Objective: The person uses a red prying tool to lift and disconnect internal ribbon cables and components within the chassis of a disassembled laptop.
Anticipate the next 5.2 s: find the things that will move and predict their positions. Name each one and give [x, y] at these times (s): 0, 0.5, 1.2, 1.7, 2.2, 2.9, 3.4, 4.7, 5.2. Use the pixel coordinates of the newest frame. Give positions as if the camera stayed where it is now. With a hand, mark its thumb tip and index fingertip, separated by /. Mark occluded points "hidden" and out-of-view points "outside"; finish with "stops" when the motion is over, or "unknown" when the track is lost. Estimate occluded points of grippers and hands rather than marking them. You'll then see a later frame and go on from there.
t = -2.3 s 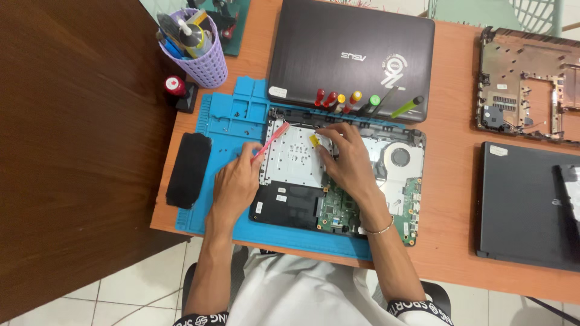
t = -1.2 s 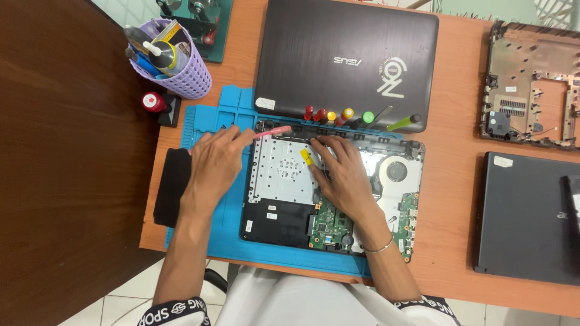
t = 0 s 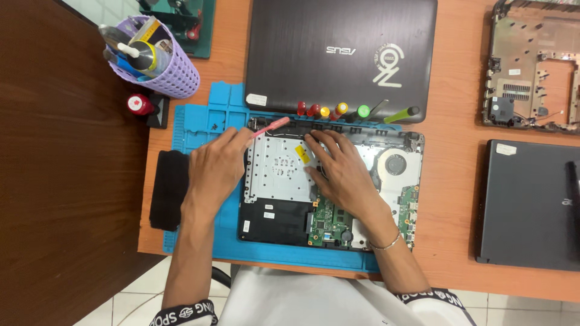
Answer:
pink-red toothbrush-like prying tool: [268, 128] [277, 132] [275, 132] [275, 133] [275, 133] [270, 132] [286, 134] [297, 137] [298, 136]
left hand: [248, 141]/[247, 140] [253, 145]/[255, 142] [251, 146]/[253, 143] [254, 142]/[253, 142] [253, 142]/[253, 142] [250, 142]/[249, 141] [267, 146]/[264, 146] [277, 146]/[275, 148] [278, 145]/[277, 145]
right hand: [309, 170]/[308, 135] [309, 169]/[308, 136] [310, 170]/[309, 137] [310, 170]/[309, 137] [309, 171]/[308, 138] [310, 171]/[309, 138] [321, 165]/[323, 140] stops

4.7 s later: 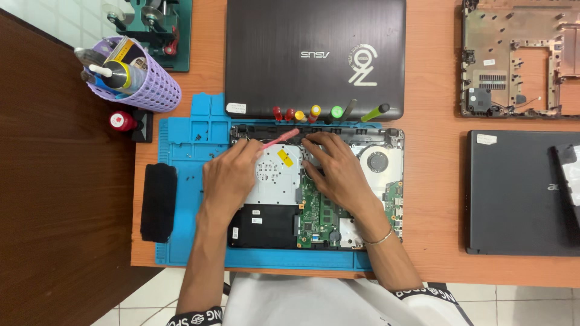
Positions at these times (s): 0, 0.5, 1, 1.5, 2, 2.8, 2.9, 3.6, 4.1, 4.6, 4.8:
pink-red toothbrush-like prying tool: [278, 139] [279, 139] [282, 138] [278, 136] [282, 141] [293, 140] [294, 142] [300, 142] stops
left hand: [259, 150]/[258, 152] [260, 150]/[259, 149] [262, 149]/[261, 149] [257, 149]/[258, 147] [261, 153]/[261, 153] [274, 149]/[275, 146] [273, 151]/[278, 145] [282, 147]/[282, 145] [281, 146]/[284, 143] [281, 150]/[281, 147] [285, 147]/[285, 143]
right hand: [304, 164]/[304, 141] [305, 165]/[306, 141] [313, 160]/[309, 142] [315, 160]/[309, 143] [315, 159]/[310, 142] [324, 159]/[319, 145] [324, 160]/[320, 145] [329, 161]/[324, 146] stops

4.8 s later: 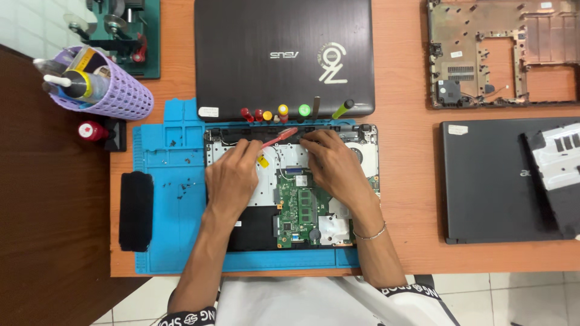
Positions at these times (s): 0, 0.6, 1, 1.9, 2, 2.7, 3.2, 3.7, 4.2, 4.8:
pink-red toothbrush-like prying tool: [276, 139] [280, 140] [285, 139] [286, 139] [290, 143] [293, 141] [294, 142] [297, 140] [301, 144] [311, 142]
left hand: [260, 147]/[260, 143] [267, 151]/[264, 149] [270, 150]/[267, 151] [270, 149]/[268, 149] [275, 151]/[273, 149] [277, 150]/[276, 147] [278, 151]/[276, 149] [285, 149]/[281, 152] [285, 162]/[285, 153] [295, 152]/[295, 149]
right hand: [311, 157]/[302, 143] [317, 157]/[307, 144] [321, 156]/[312, 145] [328, 156]/[317, 149] [328, 156]/[316, 149] [329, 155]/[318, 150] [333, 153]/[322, 146] [337, 153]/[327, 146] [342, 158]/[329, 145] [347, 156]/[337, 144]

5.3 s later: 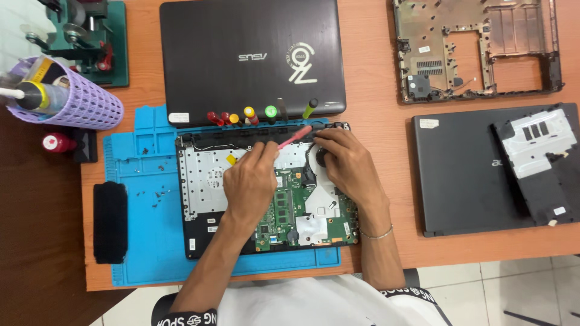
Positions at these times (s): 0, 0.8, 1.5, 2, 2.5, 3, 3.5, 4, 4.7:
pink-red toothbrush-like prying tool: [292, 139] [295, 140] [296, 141] [279, 142] [281, 147] [279, 145] [279, 158] [271, 146] [273, 144]
left hand: [276, 150]/[275, 150] [278, 149]/[277, 149] [278, 150]/[278, 150] [261, 154]/[259, 158] [264, 155]/[262, 159] [263, 155]/[261, 155] [260, 170]/[259, 170] [254, 163]/[252, 163] [241, 155]/[254, 145]
right hand: [329, 153]/[317, 140] [333, 152]/[322, 138] [333, 152]/[322, 139] [328, 150]/[316, 134] [322, 150]/[312, 136] [320, 150]/[311, 134] [320, 150]/[310, 134] stops

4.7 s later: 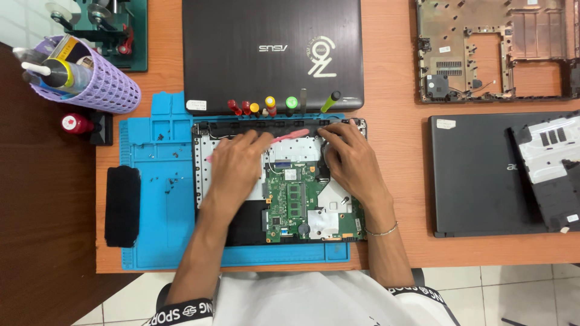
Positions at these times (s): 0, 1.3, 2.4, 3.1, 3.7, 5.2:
pink-red toothbrush-like prying tool: [286, 137] [282, 133] [284, 135] [278, 135] stops
left hand: [254, 147]/[268, 137] [260, 144]/[263, 140] [265, 144]/[264, 145] [266, 143]/[263, 142] [260, 158]/[260, 149] [260, 149]/[257, 147]

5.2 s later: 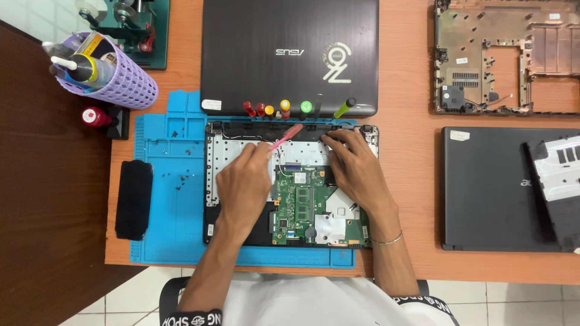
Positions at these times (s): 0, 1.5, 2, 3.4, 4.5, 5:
pink-red toothbrush-like prying tool: [285, 139] [273, 139] [277, 140] [274, 140] [267, 132] [267, 130]
left hand: [270, 150]/[267, 149] [260, 149]/[258, 149] [261, 153]/[262, 149] [255, 151]/[256, 150] [249, 135]/[248, 135] [248, 137]/[247, 135]
right hand: [332, 155]/[324, 136] [324, 156]/[316, 140] [318, 155]/[314, 143] [313, 155]/[307, 139] [305, 157]/[299, 138] [307, 154]/[299, 137]

